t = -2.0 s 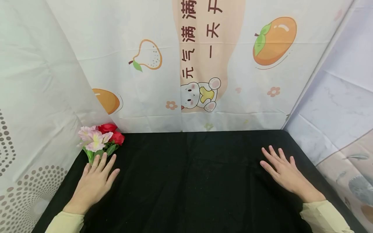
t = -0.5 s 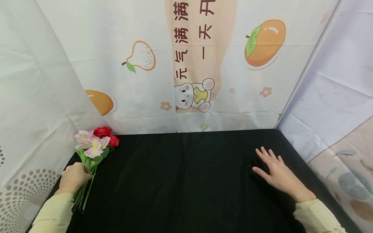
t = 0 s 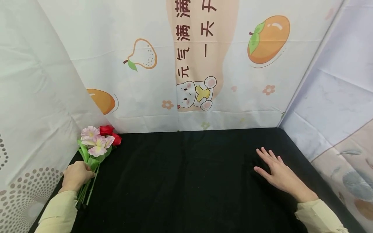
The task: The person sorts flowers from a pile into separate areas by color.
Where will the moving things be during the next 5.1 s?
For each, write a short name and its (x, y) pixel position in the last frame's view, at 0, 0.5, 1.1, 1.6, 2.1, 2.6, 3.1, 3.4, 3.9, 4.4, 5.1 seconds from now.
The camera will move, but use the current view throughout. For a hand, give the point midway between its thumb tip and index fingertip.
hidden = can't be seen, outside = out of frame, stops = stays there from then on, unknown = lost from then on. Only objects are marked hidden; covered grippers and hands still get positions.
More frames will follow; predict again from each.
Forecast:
pink iris flower: (90, 141) (90, 142) (89, 143) (97, 131) (121, 124) (143, 120) (169, 118) (176, 116) (181, 116) (187, 116) (196, 115)
left hand: (91, 176) (92, 176) (92, 171) (106, 160) (130, 151) (151, 145) (177, 145) (184, 144) (191, 139) (196, 137) (193, 139)
right hand: (260, 160) (256, 158) (255, 156) (252, 157) (248, 159) (230, 164) (195, 169) (187, 168) (188, 169) (192, 166) (200, 163)

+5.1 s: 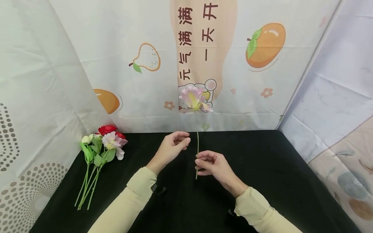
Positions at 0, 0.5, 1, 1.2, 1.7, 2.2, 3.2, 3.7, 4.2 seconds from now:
pink iris flower: (196, 115) (210, 116) (229, 122) (234, 125) (250, 133) (255, 136) (259, 140) stops
left hand: (193, 138) (182, 146) (165, 151) (159, 152) (140, 156) (121, 161) (98, 164) (86, 169) (88, 174)
right hand: (199, 160) (216, 160) (238, 163) (245, 164) (261, 169) (270, 167) (277, 170) (276, 166) (275, 169)

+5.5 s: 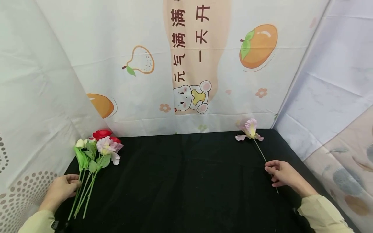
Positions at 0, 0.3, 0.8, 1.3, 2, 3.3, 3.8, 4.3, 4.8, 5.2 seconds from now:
white tulip: (82, 163) (82, 162) (82, 158) (85, 157) (98, 149) (131, 140) (151, 136) (171, 132) (186, 133) (193, 134)
left hand: (80, 182) (81, 179) (82, 173) (86, 172) (101, 163) (134, 153) (155, 149) (176, 145) (191, 147) (198, 149)
right hand: (271, 169) (270, 169) (269, 168) (269, 169) (265, 167) (240, 164) (229, 167) (206, 175) (196, 177) (196, 177)

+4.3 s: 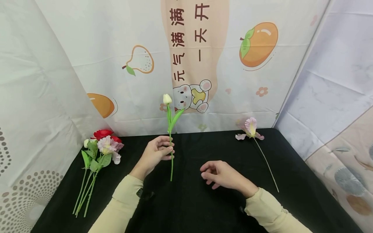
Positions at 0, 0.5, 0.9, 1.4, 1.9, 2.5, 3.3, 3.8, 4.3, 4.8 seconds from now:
white tulip: (170, 131) (185, 133) (192, 133) (195, 137) (199, 139) (203, 141) (217, 148) (213, 150) (214, 153) (218, 155)
left hand: (175, 145) (191, 147) (198, 148) (201, 147) (205, 147) (198, 151) (157, 160) (136, 163) (124, 171) (112, 176)
right hand: (205, 174) (195, 176) (196, 176) (199, 178) (202, 174) (208, 171) (222, 173) (219, 176) (220, 173) (221, 170)

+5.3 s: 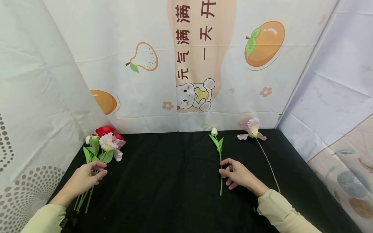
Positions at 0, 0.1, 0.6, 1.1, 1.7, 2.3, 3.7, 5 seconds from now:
red rose: (98, 147) (98, 147) (98, 147) (98, 147) (99, 147) (99, 147) (96, 140) (129, 130)
left hand: (108, 171) (107, 171) (97, 166) (94, 172) (96, 175) (95, 173) (94, 161) (135, 151)
right hand: (223, 169) (224, 169) (223, 170) (223, 170) (223, 171) (223, 172) (221, 171) (212, 171)

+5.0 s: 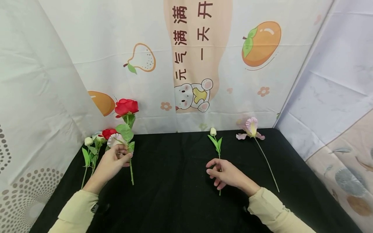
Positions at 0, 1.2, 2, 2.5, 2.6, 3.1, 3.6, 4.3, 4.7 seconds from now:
red rose: (128, 131) (169, 129) (173, 130) (178, 131) (180, 132) (183, 132) (187, 135) (192, 136) (194, 137)
left hand: (133, 152) (176, 149) (181, 149) (186, 150) (187, 151) (188, 151) (182, 149) (147, 153) (123, 155)
right hand: (211, 172) (182, 178) (181, 178) (184, 176) (184, 176) (185, 176) (189, 174) (194, 177) (196, 177)

